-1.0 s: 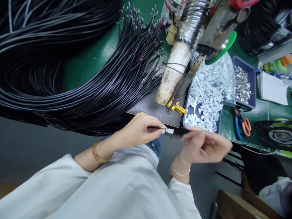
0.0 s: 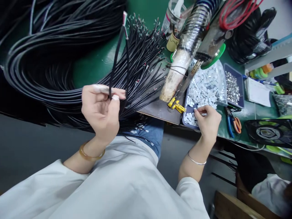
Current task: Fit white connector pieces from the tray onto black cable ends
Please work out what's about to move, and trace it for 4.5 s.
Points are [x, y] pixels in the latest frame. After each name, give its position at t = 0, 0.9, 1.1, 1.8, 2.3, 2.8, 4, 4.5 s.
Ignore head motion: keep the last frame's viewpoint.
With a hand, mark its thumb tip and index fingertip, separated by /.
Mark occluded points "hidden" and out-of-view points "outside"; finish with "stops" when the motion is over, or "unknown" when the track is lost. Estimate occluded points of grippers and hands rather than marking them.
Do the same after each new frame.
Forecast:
black cable: [115, 64] [157, 117] [157, 118] [159, 117] [158, 116] [156, 113] [157, 108] [158, 110]
white connector piece: hidden [177, 117] [170, 114] [173, 114] [173, 113] [173, 114] [173, 109] [172, 111]
left hand: [119, 97]/[112, 90] [168, 120]/[167, 123] [171, 120]/[169, 123] [171, 121]/[169, 121] [171, 120]/[170, 121] [168, 115]/[167, 117] [168, 110]/[169, 111] [168, 112]/[169, 115]
right hand: [196, 111]/[197, 113] [176, 120]/[176, 120] [172, 118]/[171, 117] [174, 118]/[173, 117] [179, 117]/[177, 120] [177, 121]/[177, 120] [172, 116]/[173, 115] [172, 117]/[175, 119]

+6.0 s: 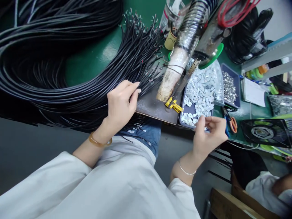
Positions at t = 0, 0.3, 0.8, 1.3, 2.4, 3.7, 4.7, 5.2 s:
black cable: [138, 87] [135, 92] [152, 119] [154, 119] [154, 119] [154, 111] stops
white connector piece: hidden hidden [196, 110] [168, 114] [173, 113] [170, 111] stops
left hand: [140, 90]/[143, 88] [141, 98]/[140, 96] [162, 123]/[165, 116] [169, 122]/[165, 120] [167, 120]/[164, 122] [167, 112]/[167, 115] [166, 110]/[168, 112] [164, 111]/[166, 114]
right hand: [200, 117]/[202, 121] [199, 113]/[199, 115] [195, 112]/[195, 115] [169, 118]/[169, 118] [171, 120]/[172, 117] [167, 121]/[169, 122] [168, 115]/[169, 114] [168, 115]/[169, 115]

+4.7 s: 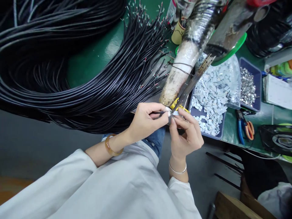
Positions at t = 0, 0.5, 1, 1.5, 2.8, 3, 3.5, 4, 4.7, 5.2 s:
black cable: hidden hidden hidden hidden [159, 124] [158, 125] [157, 122] [157, 116] [157, 114] [158, 113]
white connector piece: hidden hidden hidden hidden [172, 120] [172, 119] [174, 123] [173, 116] [174, 114] [175, 114]
left hand: [169, 115]/[171, 117] [167, 115]/[169, 118] [149, 103]/[152, 100] [128, 98]/[123, 85] [175, 129]/[167, 136] [173, 128]/[168, 130] [170, 126]/[167, 127] [171, 119]/[170, 122] [169, 116]/[171, 118] [170, 116]/[172, 118]
right hand: [171, 120]/[173, 119] [171, 120]/[172, 120] [199, 123]/[201, 124] [209, 124]/[211, 125] [174, 124]/[173, 125] [173, 125]/[171, 126] [178, 129]/[177, 130] [170, 126]/[172, 128] [172, 122]/[174, 123] [172, 122]/[174, 123]

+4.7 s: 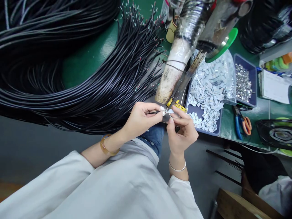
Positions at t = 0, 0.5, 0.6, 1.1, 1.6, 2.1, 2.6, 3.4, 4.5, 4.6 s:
left hand: [165, 113]/[167, 116] [166, 114]/[169, 115] [166, 114]/[168, 116] [167, 117]/[168, 118] [165, 113]/[166, 116] [166, 114]/[168, 114] [165, 117]/[165, 119] [162, 114]/[166, 115] [137, 97]/[139, 93] [136, 93]/[139, 91]
right hand: [169, 120]/[171, 120] [169, 119]/[171, 120] [169, 118]/[171, 118] [169, 120]/[171, 120] [168, 117]/[168, 117] [169, 118]/[170, 119] [168, 119]/[168, 118] [168, 117]/[169, 118] [200, 110]/[200, 113] [200, 109]/[200, 111]

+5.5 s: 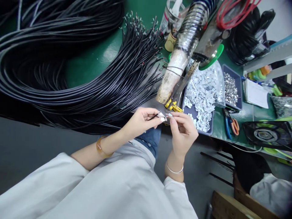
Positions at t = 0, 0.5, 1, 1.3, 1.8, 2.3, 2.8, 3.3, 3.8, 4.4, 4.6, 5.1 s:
black cable: [153, 117] [154, 120] [154, 121] [151, 119] [153, 121] [152, 113] [153, 112] [154, 108] [153, 109] [152, 115] [152, 114] [154, 112]
white connector piece: [169, 115] [166, 116] [165, 118] [168, 115] [167, 114] [169, 115] [168, 113] [170, 109] [170, 110] [167, 119] [167, 117] [169, 112]
left hand: [167, 123]/[163, 123] [168, 124]/[166, 125] [167, 125]/[159, 132] [165, 124]/[165, 124] [167, 122]/[166, 124] [164, 118]/[162, 120] [165, 116]/[164, 118] [167, 111]/[167, 112] [166, 112]/[166, 114] [164, 119]/[163, 122] [163, 118]/[162, 121] [166, 114]/[167, 116]
right hand: [171, 119]/[170, 119] [169, 120]/[166, 120] [167, 122]/[165, 121] [170, 119]/[168, 119] [171, 120]/[169, 121] [171, 124]/[170, 123] [167, 120]/[168, 122] [168, 116]/[169, 115] [167, 115]/[168, 115] [169, 120]/[170, 121] [176, 122]/[178, 122] [170, 116]/[171, 118]

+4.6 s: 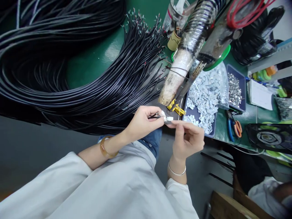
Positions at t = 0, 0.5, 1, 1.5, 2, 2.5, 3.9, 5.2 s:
white connector piece: hidden hidden hidden hidden hidden hidden [192, 127] [175, 117]
left hand: [165, 120]/[164, 123] [168, 116]/[169, 118] [168, 115]/[169, 116] [166, 118]/[169, 120] [152, 116]/[156, 111] [167, 142]/[169, 146] [169, 123]/[165, 123] [169, 123]/[167, 125]
right hand: [179, 124]/[181, 125] [173, 119]/[174, 121] [169, 121]/[171, 123] [194, 128]/[195, 130] [201, 117]/[202, 121] [201, 111]/[201, 114] [198, 120]/[199, 126] [179, 126]/[176, 123]

